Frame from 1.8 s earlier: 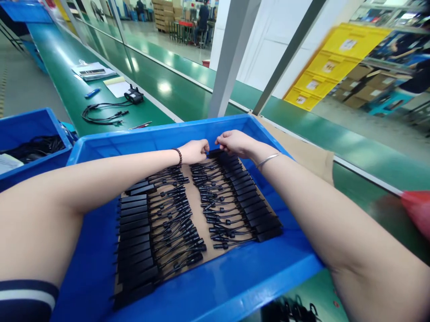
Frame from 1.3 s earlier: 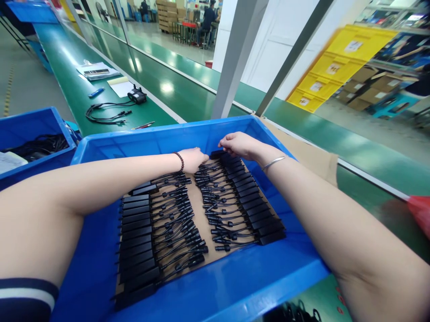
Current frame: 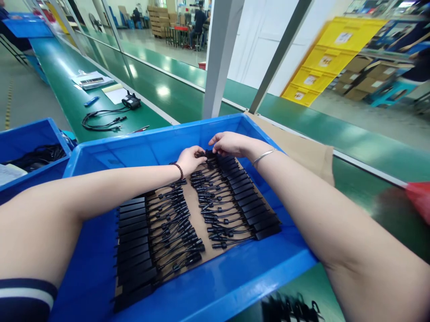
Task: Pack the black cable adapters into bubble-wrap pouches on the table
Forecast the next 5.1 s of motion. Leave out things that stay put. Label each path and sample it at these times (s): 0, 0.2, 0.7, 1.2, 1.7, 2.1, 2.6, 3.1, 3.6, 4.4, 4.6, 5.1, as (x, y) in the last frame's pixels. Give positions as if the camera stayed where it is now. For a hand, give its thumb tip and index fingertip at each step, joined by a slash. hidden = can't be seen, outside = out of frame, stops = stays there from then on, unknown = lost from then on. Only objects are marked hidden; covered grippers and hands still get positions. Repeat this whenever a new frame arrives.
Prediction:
left hand: (207, 160)/(205, 155) (208, 157)/(207, 152) (211, 153)/(211, 150) (211, 154)/(211, 152) (213, 154)/(212, 152) (214, 158)/(214, 155) (214, 155)/(214, 154) (208, 154)/(209, 149) (211, 155)/(209, 152) (213, 157)/(213, 152) (212, 155)/(212, 152) (213, 153)/(212, 153)
right hand: (214, 151)/(209, 148) (214, 151)/(212, 149) (218, 147)/(212, 147) (214, 152)/(212, 150) (215, 154)/(216, 156) (217, 156)/(219, 160) (218, 151)/(219, 154) (217, 150)/(217, 148) (213, 152)/(213, 153) (220, 150)/(218, 151) (216, 151)/(214, 152) (215, 152)/(214, 152)

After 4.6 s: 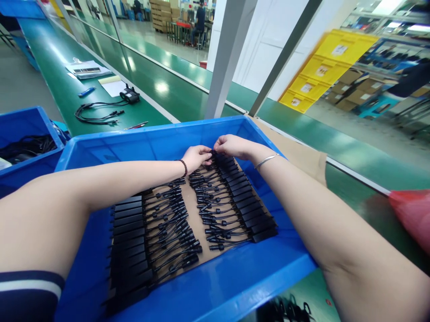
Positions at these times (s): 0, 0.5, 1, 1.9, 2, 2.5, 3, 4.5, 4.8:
right hand: (216, 152)/(214, 152) (215, 152)/(214, 153) (217, 159)/(217, 162) (219, 147)/(215, 146) (218, 146)/(214, 145) (215, 150)/(210, 149) (214, 151)/(212, 150) (214, 155)/(215, 154) (217, 152)/(217, 151)

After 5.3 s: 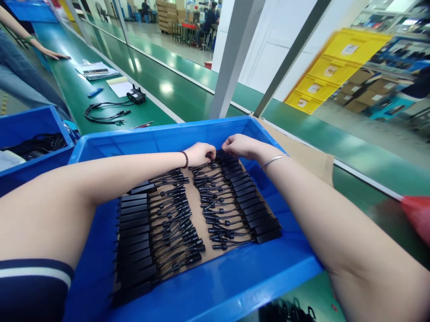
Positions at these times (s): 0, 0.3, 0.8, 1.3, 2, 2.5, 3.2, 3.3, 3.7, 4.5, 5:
left hand: (209, 162)/(214, 160) (203, 163)/(206, 166) (202, 179)/(205, 177) (202, 186)/(207, 179) (202, 178)/(209, 174) (204, 180)/(211, 176) (206, 183)/(213, 177) (207, 182)/(214, 176) (206, 187)/(214, 179) (216, 170)/(218, 164) (222, 165)/(222, 159)

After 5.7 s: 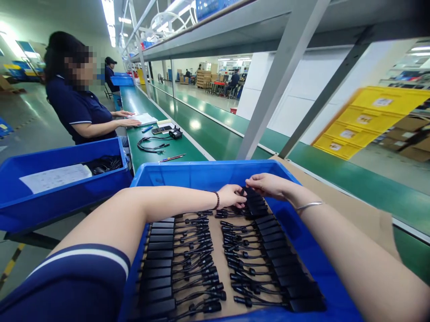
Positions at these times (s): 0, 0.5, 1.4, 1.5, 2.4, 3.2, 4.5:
black cable adapter: (249, 195) (249, 194) (245, 200) (246, 201) (246, 203) (247, 197) (248, 204)
right hand: (243, 182)/(249, 187) (249, 187)/(247, 184) (247, 201)/(246, 200) (246, 201)/(245, 201) (247, 202)/(248, 203) (251, 193)/(249, 190) (246, 202)/(251, 203)

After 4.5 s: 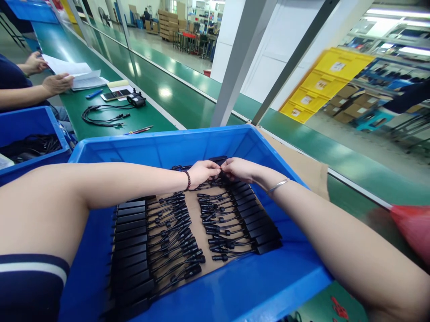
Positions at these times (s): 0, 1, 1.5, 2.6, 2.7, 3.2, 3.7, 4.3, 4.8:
left hand: (220, 171)/(221, 170) (220, 167)/(219, 163) (219, 168)/(219, 166) (221, 169)/(221, 169) (221, 169)/(220, 167) (217, 165)/(219, 165) (207, 180)/(210, 178) (200, 200)/(201, 200) (204, 205)/(207, 201)
right hand: (222, 173)/(226, 173) (225, 162)/(225, 161) (221, 165)/(222, 165) (224, 171)/(223, 173) (224, 170)/(223, 171) (226, 163)/(228, 166) (226, 159)/(229, 164) (224, 162)/(227, 166) (223, 164)/(228, 168)

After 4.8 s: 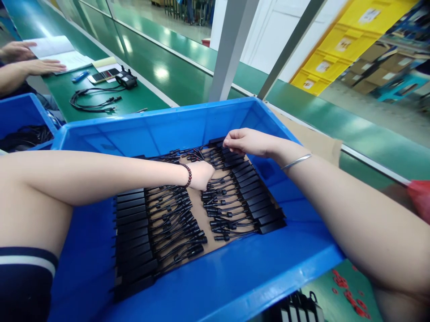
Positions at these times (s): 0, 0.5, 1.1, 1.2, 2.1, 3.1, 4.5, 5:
black cable adapter: hidden (225, 174) (226, 157) (226, 158) (223, 158) (224, 163) stops
left hand: (205, 189)/(208, 184) (205, 178)/(214, 173) (221, 159)/(221, 150) (221, 159)/(221, 151) (219, 156)/(221, 153) (222, 158)/(220, 158) (220, 163)/(222, 157) (223, 159)/(217, 159)
right hand: (224, 145)/(229, 148) (224, 142)/(230, 147) (226, 150)/(220, 146) (225, 150)/(221, 146) (224, 153)/(218, 146) (223, 157)/(223, 157) (219, 153)/(221, 155) (220, 157)/(220, 159)

